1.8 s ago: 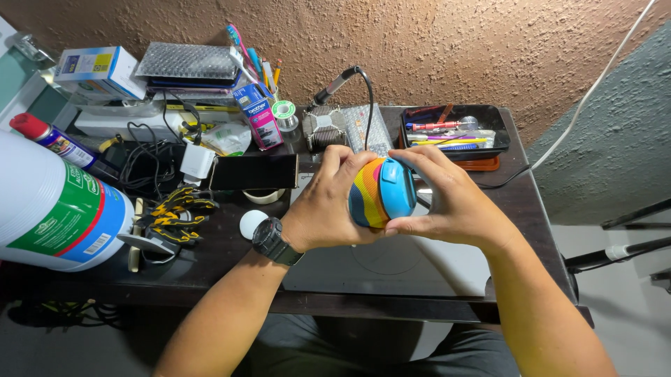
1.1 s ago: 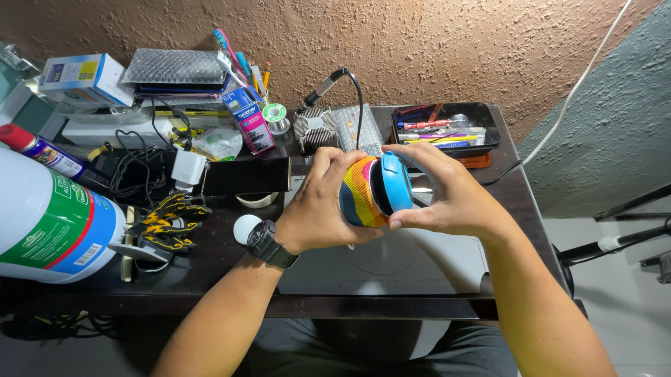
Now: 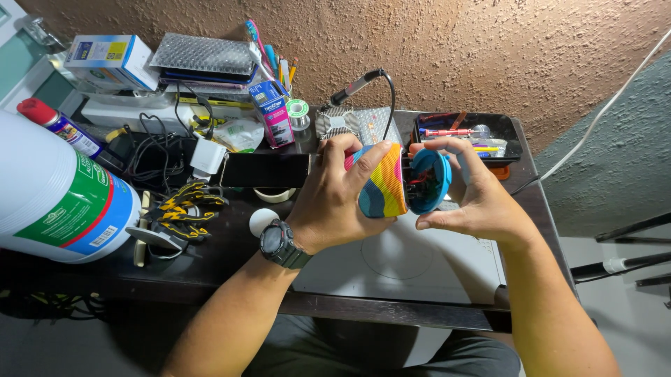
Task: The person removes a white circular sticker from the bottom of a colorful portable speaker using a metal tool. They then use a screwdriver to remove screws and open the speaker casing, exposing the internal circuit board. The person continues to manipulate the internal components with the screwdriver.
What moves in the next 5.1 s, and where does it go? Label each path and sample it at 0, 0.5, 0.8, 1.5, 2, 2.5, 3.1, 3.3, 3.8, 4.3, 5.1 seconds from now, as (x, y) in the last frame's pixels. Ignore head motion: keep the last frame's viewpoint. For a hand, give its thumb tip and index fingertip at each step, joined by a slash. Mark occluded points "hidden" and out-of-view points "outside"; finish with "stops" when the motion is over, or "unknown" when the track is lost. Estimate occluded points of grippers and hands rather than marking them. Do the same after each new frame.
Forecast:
rainbow-striped speaker body: (380, 181) (376, 175) (376, 175) (398, 203) (389, 201) (393, 202) (394, 197) (391, 191) stops
blue speaker cap with circuit board: (429, 181) (431, 180) (427, 185) (424, 232) (419, 232) (418, 236) (397, 246) (389, 245) (377, 237) (377, 242) (376, 244)
left hand: (390, 213)/(391, 140) (388, 205)/(384, 136) (383, 206)/(386, 135) (387, 237)/(416, 172) (376, 240)/(404, 170) (378, 240)/(406, 171) (367, 231)/(393, 170) (388, 271)/(373, 211) (394, 261)/(357, 205) (390, 263)/(368, 227) (395, 263)/(374, 241)
right hand: (417, 228)/(422, 144) (420, 227)/(442, 153) (428, 220)/(443, 160) (428, 266)/(447, 230) (428, 256)/(436, 225) (430, 257)/(436, 231) (407, 270)/(408, 256) (408, 268)/(405, 248) (413, 268)/(395, 248) (398, 240)/(391, 234) (389, 240)/(388, 241)

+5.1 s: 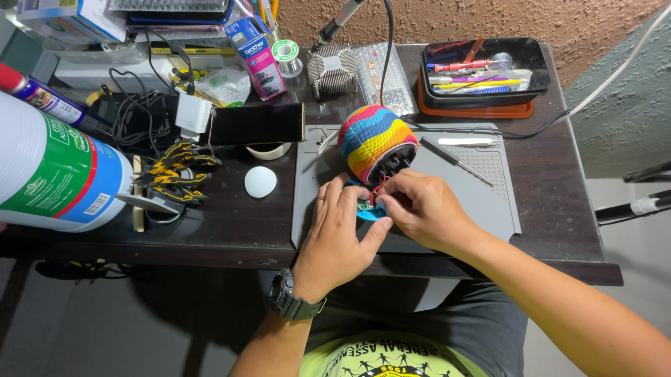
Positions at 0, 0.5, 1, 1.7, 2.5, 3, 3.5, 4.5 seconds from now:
left hand: (389, 222)/(367, 199) (388, 224)/(367, 194) (385, 225)/(363, 195) (383, 224)/(359, 189) (377, 224)/(351, 174) (384, 224)/(353, 176) (375, 227)/(356, 181) (379, 230)/(355, 177)
right hand: (384, 197)/(383, 198) (409, 173)/(402, 171) (384, 196)/(363, 190) (388, 182)/(378, 168) (379, 188)/(371, 190) (380, 186)/(375, 193) (375, 188)/(368, 194) (388, 153)/(389, 152)

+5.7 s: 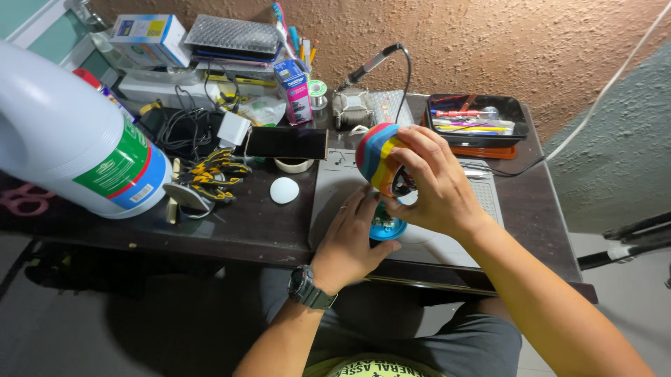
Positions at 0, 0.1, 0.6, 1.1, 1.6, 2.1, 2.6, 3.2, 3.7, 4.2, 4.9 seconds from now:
rainbow-striped speaker body: (386, 159) (383, 160) (331, 170) (230, 213) (219, 213) (237, 210) stops
blue speaker cap with circuit board: (386, 223) (386, 222) (374, 229) (374, 229) (374, 229) (374, 229) (407, 210) (404, 220) (400, 230) (405, 235) (404, 235)
black-handled screwdriver: (457, 198) (457, 198) (457, 198) (457, 198) (457, 198) hidden hidden (436, 194) (431, 195) (465, 187) (448, 193)
small stand with gray round plate: (186, 198) (186, 198) (186, 198) (150, 199) (154, 206) (177, 200) stops
left hand: (399, 245)/(380, 195) (399, 252)/(380, 196) (271, 219)/(274, 210) (193, 196)/(193, 185) (150, 223)/(139, 199) (367, 262)/(370, 205) (419, 253)/(422, 174) (412, 253)/(420, 184) (412, 263)/(420, 195) (405, 271)/(415, 202) (405, 271)/(414, 203)
right hand: (381, 190)/(388, 147) (377, 190)/(385, 149) (343, 195)/(332, 139) (234, 232)/(200, 161) (225, 245)/(198, 165) (417, 195)/(403, 195) (432, 195)/(423, 176) (457, 196)/(442, 188) (445, 208)/(442, 194) (462, 196)/(485, 155) (443, 207)/(456, 175)

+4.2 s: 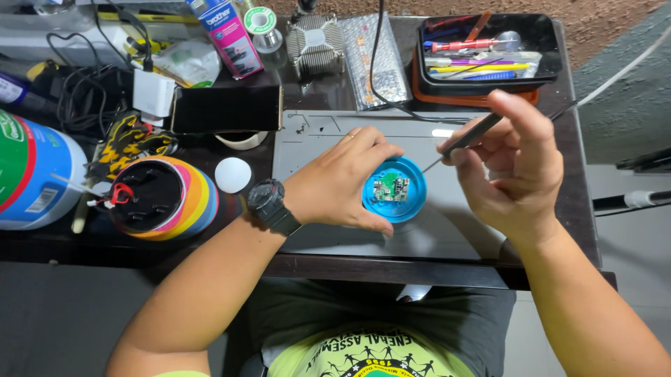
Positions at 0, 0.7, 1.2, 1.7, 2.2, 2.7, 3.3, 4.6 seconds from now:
black-handled screwdriver: (464, 140) (442, 152) (420, 155) (410, 148) (410, 148) (410, 148) (410, 148) (464, 133)
left hand: (390, 239)/(402, 157) (389, 239)/(401, 157) (372, 163)/(378, 166) (377, 174)/(383, 179) (375, 179)/(382, 184) (390, 178)/(386, 185) (394, 173)/(385, 180) (364, 173)/(392, 161)
right hand: (460, 153)/(495, 98) (434, 168)/(453, 128) (440, 168)/(432, 148) (423, 179)/(416, 169) (420, 181)/(412, 170) (413, 178)/(400, 168) (411, 179)/(405, 177) (471, 130)/(491, 82)

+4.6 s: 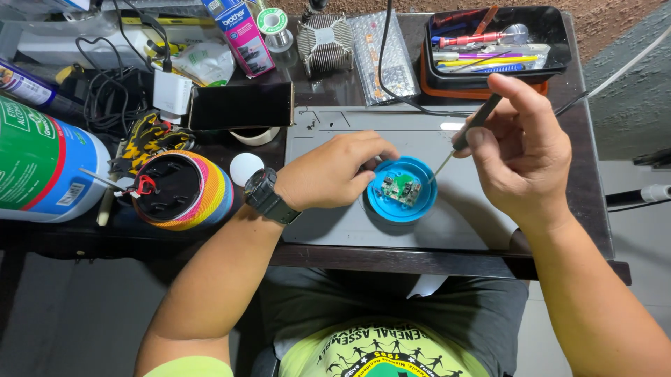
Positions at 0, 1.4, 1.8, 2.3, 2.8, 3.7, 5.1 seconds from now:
blue speaker cap with circuit board: (402, 190) (395, 197) (396, 198) (397, 201) (398, 202) (396, 203) (404, 201)
black-handled screwdriver: (467, 132) (432, 152) (433, 153) (446, 154) (444, 155) (417, 183) (427, 173)
left hand: (369, 174)/(396, 162) (369, 167)/(397, 169) (368, 169)/(396, 169) (382, 171)/(402, 169) (385, 248)/(412, 170) (385, 242)/(414, 178) (420, 190)/(429, 188)
right hand: (475, 129)/(493, 81) (436, 153)/(460, 127) (435, 151)/(459, 127) (450, 149)/(463, 124) (442, 157)/(458, 128) (431, 181)/(416, 174) (432, 166)/(429, 156)

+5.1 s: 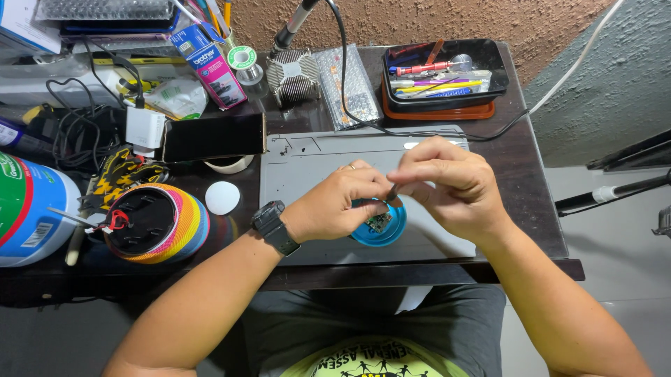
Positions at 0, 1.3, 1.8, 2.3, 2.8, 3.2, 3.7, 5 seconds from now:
blue speaker cap with circuit board: (379, 220) (371, 221) (373, 219) (373, 219) (370, 218) (353, 217) (353, 217) (366, 218)
black-handled screwdriver: (393, 193) (383, 187) (389, 183) (405, 166) (405, 162) (401, 165) (396, 164) (424, 158)
left hand: (393, 209)/(401, 206) (369, 212)/(364, 212) (371, 210)/(366, 210) (372, 209)/(369, 211) (370, 199)/(363, 204) (279, 131)/(275, 133) (283, 134)/(284, 142) (363, 248)/(386, 182)
right hand: (399, 186)/(395, 177) (377, 202)/(376, 197) (383, 200)/(373, 188) (389, 184)/(384, 168) (390, 178)/(386, 165) (389, 177)/(385, 172) (385, 177)/(381, 173) (405, 179)/(440, 110)

